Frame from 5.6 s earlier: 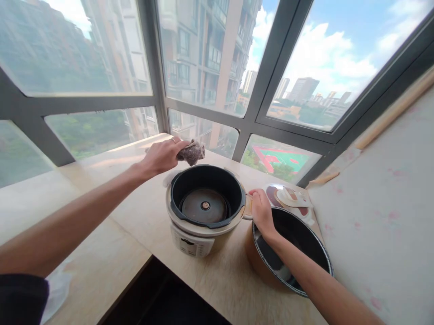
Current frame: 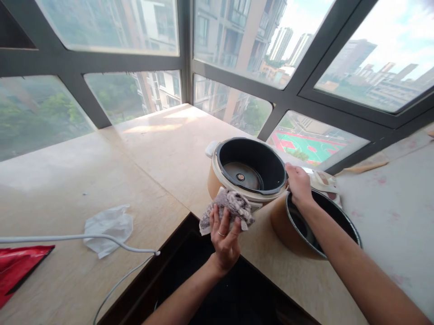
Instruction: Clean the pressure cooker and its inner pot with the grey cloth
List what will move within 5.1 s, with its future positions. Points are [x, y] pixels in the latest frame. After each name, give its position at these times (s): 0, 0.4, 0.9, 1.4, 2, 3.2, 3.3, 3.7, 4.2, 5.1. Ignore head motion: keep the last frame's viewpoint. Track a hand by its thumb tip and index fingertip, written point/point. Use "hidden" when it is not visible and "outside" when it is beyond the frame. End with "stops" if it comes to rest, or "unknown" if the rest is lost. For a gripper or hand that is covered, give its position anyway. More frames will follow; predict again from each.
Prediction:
grey cloth: [227, 210] [237, 214] [203, 175] [205, 194] [204, 193] [253, 232] [255, 233] [224, 224] [277, 222] [265, 213]
left hand: [234, 226]/[243, 219] [250, 228]/[260, 227] [207, 172]/[200, 161] [207, 196]/[197, 188] [201, 194]/[193, 182] [234, 244]/[255, 231] [234, 245]/[253, 233] [217, 225]/[208, 208] unknown
right hand: [286, 162]/[284, 171] [287, 161]/[284, 169] [287, 161]/[284, 169] [287, 162]/[284, 171] [287, 162]/[283, 170] [286, 163]/[283, 169] [287, 163]/[284, 168] [302, 200]/[305, 189] [265, 244]/[275, 218] [254, 218]/[278, 212]

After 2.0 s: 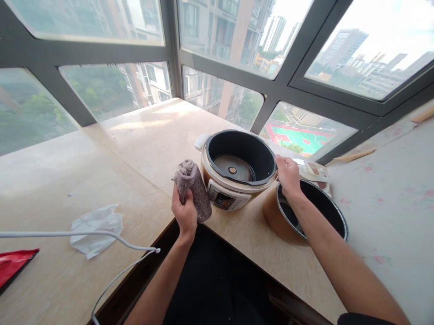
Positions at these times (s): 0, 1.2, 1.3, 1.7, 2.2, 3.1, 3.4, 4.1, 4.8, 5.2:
grey cloth: [193, 189] [241, 225] [241, 225] [212, 218] [264, 213] [254, 206] [267, 200] [250, 203] [252, 181] [222, 201]
gold and white pressure cooker: [237, 170] [238, 171] [238, 171] [237, 167] [237, 167] [239, 165] [240, 165] [231, 166] [219, 162] [217, 161]
left hand: [190, 189]/[182, 178] [222, 237]/[242, 224] [222, 239]/[239, 225] [205, 220]/[195, 203] unknown
right hand: [276, 154]/[273, 162] [275, 155]/[273, 161] [276, 154]/[274, 161] [288, 190]/[292, 179] [251, 236]/[263, 210] [244, 211]/[267, 204] [265, 199]/[281, 196] [237, 207]/[259, 203] [253, 172]/[257, 167] [216, 206]/[232, 201]

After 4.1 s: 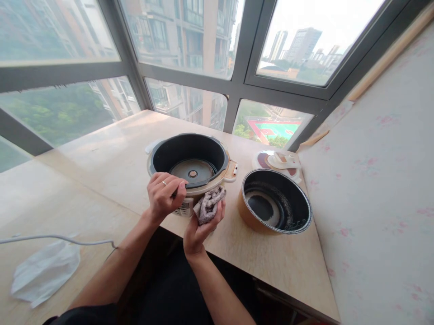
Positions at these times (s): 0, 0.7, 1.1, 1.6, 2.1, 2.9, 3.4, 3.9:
grey cloth: [210, 205] [221, 181] [182, 209] [220, 179] [202, 221] [211, 213] [219, 208] [215, 210]
gold and white pressure cooker: [189, 171] [178, 169] [176, 168] [176, 169] [171, 171] [183, 172] [190, 172] [190, 171]
left hand: [182, 184]/[186, 188] [154, 176]/[159, 182] [153, 174]/[159, 181] [148, 170]/[154, 180] [132, 153]/[132, 166] unknown
right hand: [199, 212]/[218, 204] [218, 172]/[224, 167] [178, 216]/[192, 207] [219, 168]/[225, 163] [203, 217]/[215, 203] [214, 203]/[227, 195] [221, 197]/[235, 188] [218, 200]/[232, 191]

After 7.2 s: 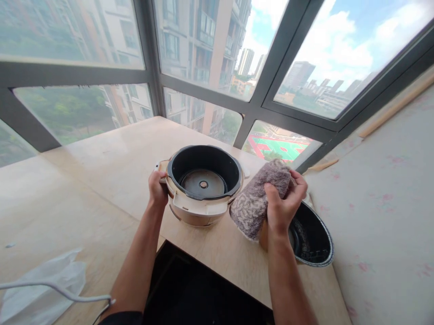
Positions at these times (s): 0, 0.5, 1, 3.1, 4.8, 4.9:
grey cloth: [259, 198] [214, 178] [197, 187] [280, 221] hidden [242, 150]
right hand: [266, 184]/[285, 172] [203, 161]/[203, 153] [179, 182]/[179, 173] [277, 195]/[282, 186] unknown

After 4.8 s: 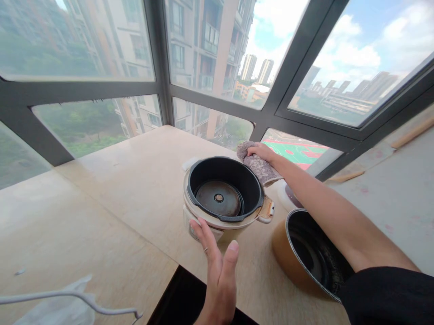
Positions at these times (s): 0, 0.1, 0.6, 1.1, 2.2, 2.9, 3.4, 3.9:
grey cloth: hidden [259, 163] [309, 228] [351, 289] [275, 237] [301, 286] [281, 233] [285, 257]
black-lined copper-coloured inner pot: [315, 256] [315, 256] [315, 256] [315, 256] [324, 250] [329, 256] [326, 249] [325, 249]
left hand: [228, 240]/[198, 219] [232, 245]/[200, 222] [179, 191]/[162, 180] outside/[324, 248] [279, 225]/[269, 217] [298, 271]/[277, 257] [283, 221]/[277, 216] [281, 243]/[269, 237]

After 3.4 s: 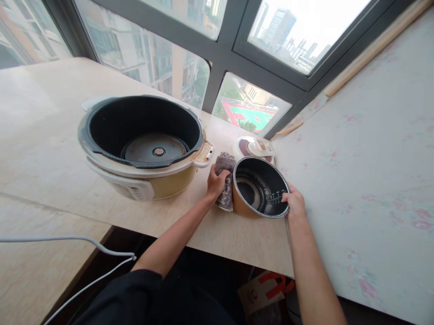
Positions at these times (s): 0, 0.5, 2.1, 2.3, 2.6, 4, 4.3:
grey cloth: [225, 181] [226, 200] [222, 200] [218, 189] [218, 185] [285, 211] [285, 205]
black-lined copper-coloured inner pot: [259, 189] [259, 189] [251, 180] [253, 186] [256, 194] [281, 204] [281, 204]
left hand: [227, 171]/[223, 167] [224, 190]/[216, 187] [221, 194]/[208, 188] [217, 180]/[211, 176] [221, 175]/[219, 172] [273, 196]/[279, 179] [251, 190]/[254, 195]
right hand: [284, 198]/[280, 180] [282, 196]/[279, 179] [258, 202]/[273, 196] unknown

